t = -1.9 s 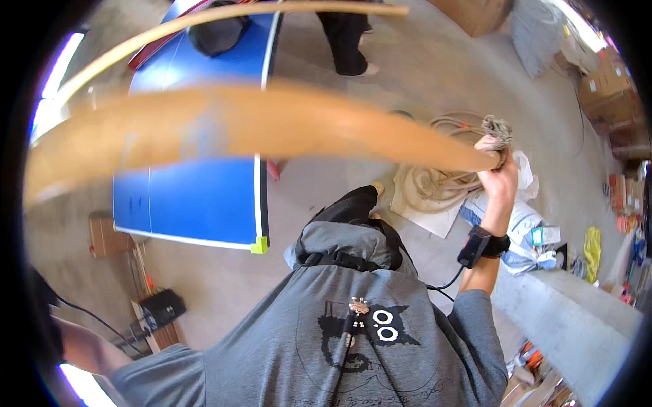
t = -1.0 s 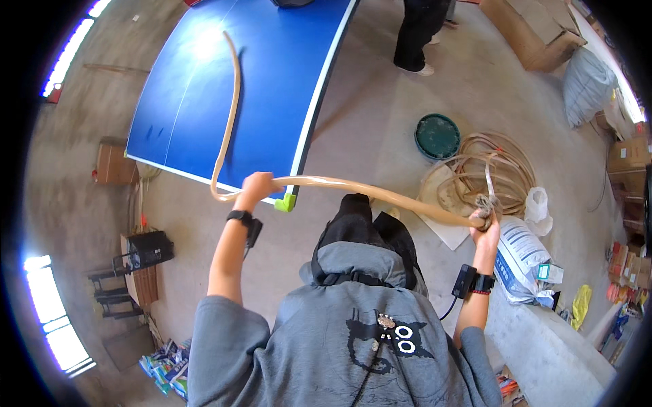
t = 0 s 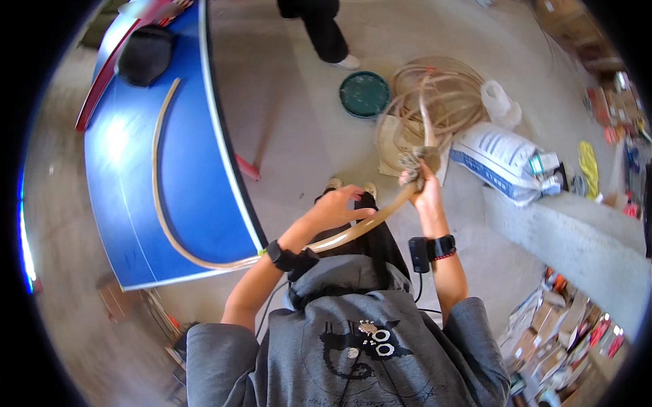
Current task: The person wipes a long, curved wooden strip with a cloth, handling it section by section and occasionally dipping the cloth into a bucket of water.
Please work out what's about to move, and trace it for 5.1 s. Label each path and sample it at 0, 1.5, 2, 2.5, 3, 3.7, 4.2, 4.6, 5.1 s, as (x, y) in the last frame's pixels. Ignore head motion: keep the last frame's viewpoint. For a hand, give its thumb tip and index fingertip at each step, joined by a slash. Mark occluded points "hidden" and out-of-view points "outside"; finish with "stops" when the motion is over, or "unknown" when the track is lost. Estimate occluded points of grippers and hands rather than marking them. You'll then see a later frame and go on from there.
long tan flexible hose: (367, 225) (353, 209) (346, 212) (320, 191) (332, 205) (305, 149) (329, 214) (332, 219) (325, 226)
gray-brown cloth rag: (418, 165) (388, 140) (378, 126) (355, 110) (346, 129) (314, 184) (330, 167) (346, 155) (354, 133)
left hand: (369, 211)/(358, 193) (326, 266)/(300, 265) (315, 268)/(303, 272) (293, 237)/(290, 260) (286, 259)/(280, 270) (320, 230)/(312, 235) (323, 251)/(309, 253) (314, 266)/(300, 271) (284, 297)/(270, 299)
right hand: (423, 160)/(413, 160) (397, 131)/(388, 131) (386, 126)/(380, 124) (361, 105)/(354, 106) (358, 122)/(347, 126) (317, 181)/(310, 184) (333, 160)/(326, 164) (349, 147)/(344, 153) (365, 128)/(360, 134)

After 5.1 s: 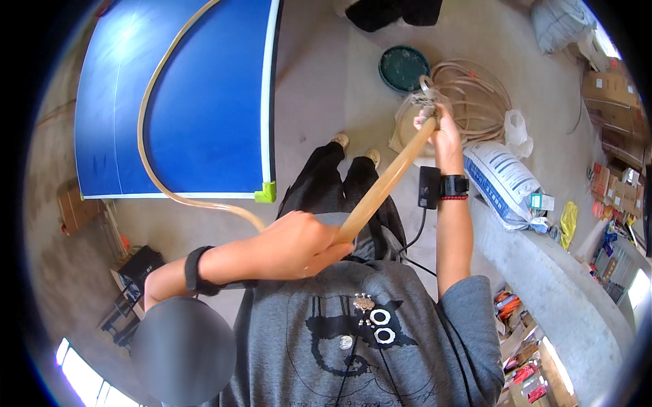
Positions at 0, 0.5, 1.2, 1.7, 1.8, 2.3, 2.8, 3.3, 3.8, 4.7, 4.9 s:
long tan flexible hose: (387, 181) (346, 178) (370, 157) (404, 174) (420, 184) (438, 197) (428, 202) (350, 178) (439, 194) (394, 180) (378, 176)
gray-brown cloth rag: (426, 102) (470, 138) (473, 162) (454, 161) (448, 163) (522, 171) (475, 171) (439, 175) (446, 162) (457, 147) (457, 158)
left hand: (348, 253)/(320, 251) (240, 211)/(233, 198) (277, 115)/(300, 90) (375, 193)/(391, 136) (395, 206)/(405, 153) (408, 188)/(410, 177) (410, 205)/(415, 180) (442, 210)/(416, 211) (434, 215)/(408, 216) (344, 213)/(296, 213) (319, 194)/(262, 194)
right hand: (439, 103)/(431, 106) (477, 137)/(471, 138) (483, 160)/(474, 159) (463, 160)/(456, 159) (458, 161)/(451, 162) (519, 172)/(512, 161) (483, 171)/(473, 164) (450, 173)/(439, 171) (455, 166)/(449, 160) (463, 148)/(459, 145) (464, 157)/(459, 154)

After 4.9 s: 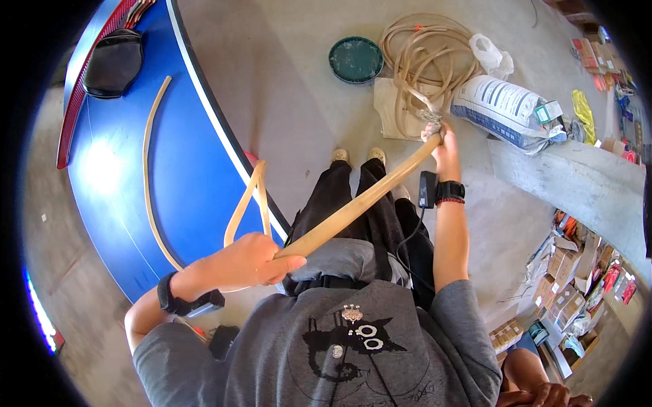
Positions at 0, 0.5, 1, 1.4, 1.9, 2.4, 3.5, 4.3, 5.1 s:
long tan flexible hose: (362, 201) (357, 216) (324, 267) (260, 201) (238, 118) (276, 86) (268, 135) (319, 183) (316, 181)
gray-brown cloth rag: (434, 125) (463, 116) (463, 95) (377, 125) (355, 135) (338, 147) (344, 127) (367, 114) (357, 128)
left hand: (306, 265)/(266, 285) (242, 272)/(235, 245) (182, 382)/(162, 325) (138, 254)/(145, 217) (127, 103)/(115, 91) (283, 144)/(283, 125) (302, 156)/(298, 174) (267, 238)/(260, 251) (273, 243)/(257, 246)
right hand: (440, 120)/(433, 121) (473, 115)/(465, 107) (474, 98)/(465, 94) (383, 118)/(376, 118) (364, 128)/(355, 125) (341, 136)/(333, 134) (345, 120)/(336, 118) (374, 103)/(368, 102) (364, 121)/(355, 121)

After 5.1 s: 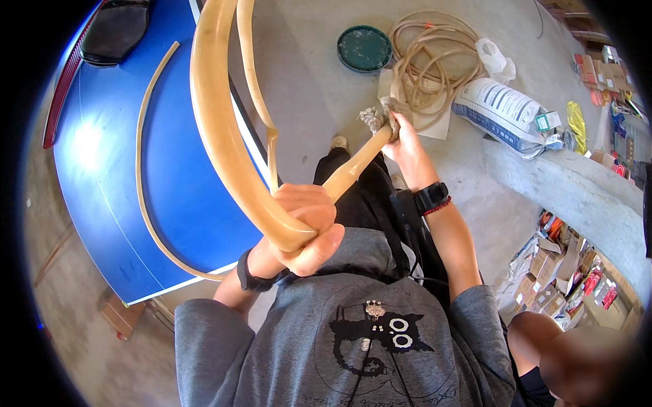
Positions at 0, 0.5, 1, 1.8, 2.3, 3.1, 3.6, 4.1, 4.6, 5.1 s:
long tan flexible hose: (354, 166) (334, 164) (310, 158) (349, 172) (346, 171) (338, 159) (321, 153) (299, 145) (282, 151) (267, 156)
gray-brown cloth rag: (385, 117) (347, 150) (335, 145) (357, 131) (356, 130) (353, 114) (352, 104) (361, 94) (353, 89) (357, 87)
left hand: (334, 232)/(308, 235) (351, 221)/(327, 222) (351, 214)/(342, 214) (362, 234)/(343, 238) (361, 233)/(344, 235) (337, 218)/(316, 220) (291, 207)/(291, 206) (203, 185)/(204, 213) (169, 207)/(176, 233) (124, 236)/(139, 262)
right hand: (393, 111)/(383, 109) (355, 147)/(339, 146) (324, 156)/(314, 160) (361, 129)/(353, 128) (356, 128)/(349, 127) (353, 110)/(346, 109) (350, 99)/(344, 98) (362, 87)/(357, 87) (352, 82)/(349, 83) (361, 80)/(352, 80)

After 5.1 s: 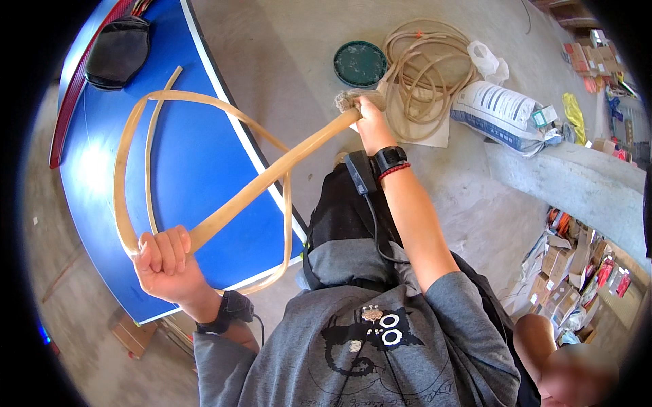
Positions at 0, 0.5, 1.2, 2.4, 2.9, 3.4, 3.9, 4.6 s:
long tan flexible hose: (275, 171) (262, 173) (301, 175) (358, 208) (351, 203) (404, 157) (387, 151) (397, 149)
gray-brown cloth rag: (357, 102) (373, 95) (431, 69) (447, 114) (451, 111) (433, 103) (399, 118) (399, 107)
left hand: (142, 244)/(156, 269) (122, 247)/(129, 268) (152, 256)/(155, 269) (266, 117)/(264, 112) (137, 115)/(130, 108) (402, 177)/(396, 183) (395, 157)/(382, 170) (398, 174)/(382, 187)
right hand: (360, 95)/(351, 96) (380, 89)/(373, 89) (442, 67)/(435, 64) (454, 113)/(443, 110) (461, 112)/(450, 109) (442, 101)/(431, 97) (393, 133)/(387, 131) (407, 103)/(399, 102)

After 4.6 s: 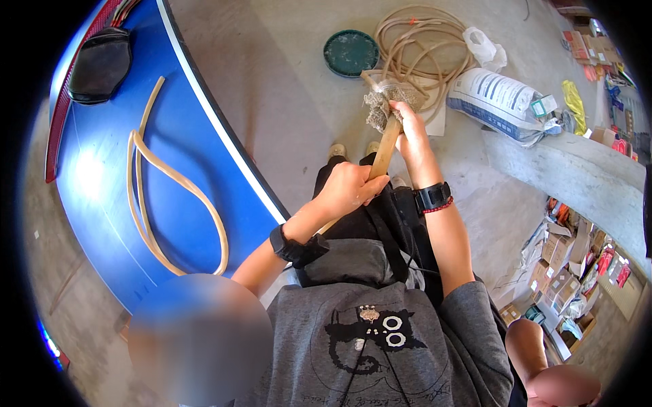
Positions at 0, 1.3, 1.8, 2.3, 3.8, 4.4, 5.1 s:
long tan flexible hose: (385, 151) (355, 170) (384, 180) (381, 145) (383, 177) (363, 172) (360, 182)
gray-brown cloth rag: (387, 104) (422, 105) (401, 113) (387, 110) (421, 112) (459, 126) (429, 119)
left hand: (386, 180)/(369, 193) (305, 215)/(285, 227) (407, 140)/(406, 167) (390, 162)/(381, 178) (343, 247)/(320, 241) (267, 207)/(249, 213) (311, 224)/(299, 190)
right hand: (396, 99)/(387, 99) (431, 104)/(423, 101) (412, 112)/(402, 112) (392, 107)/(382, 105) (419, 112)/(415, 111) (464, 127)/(458, 124) (430, 118)/(426, 119)

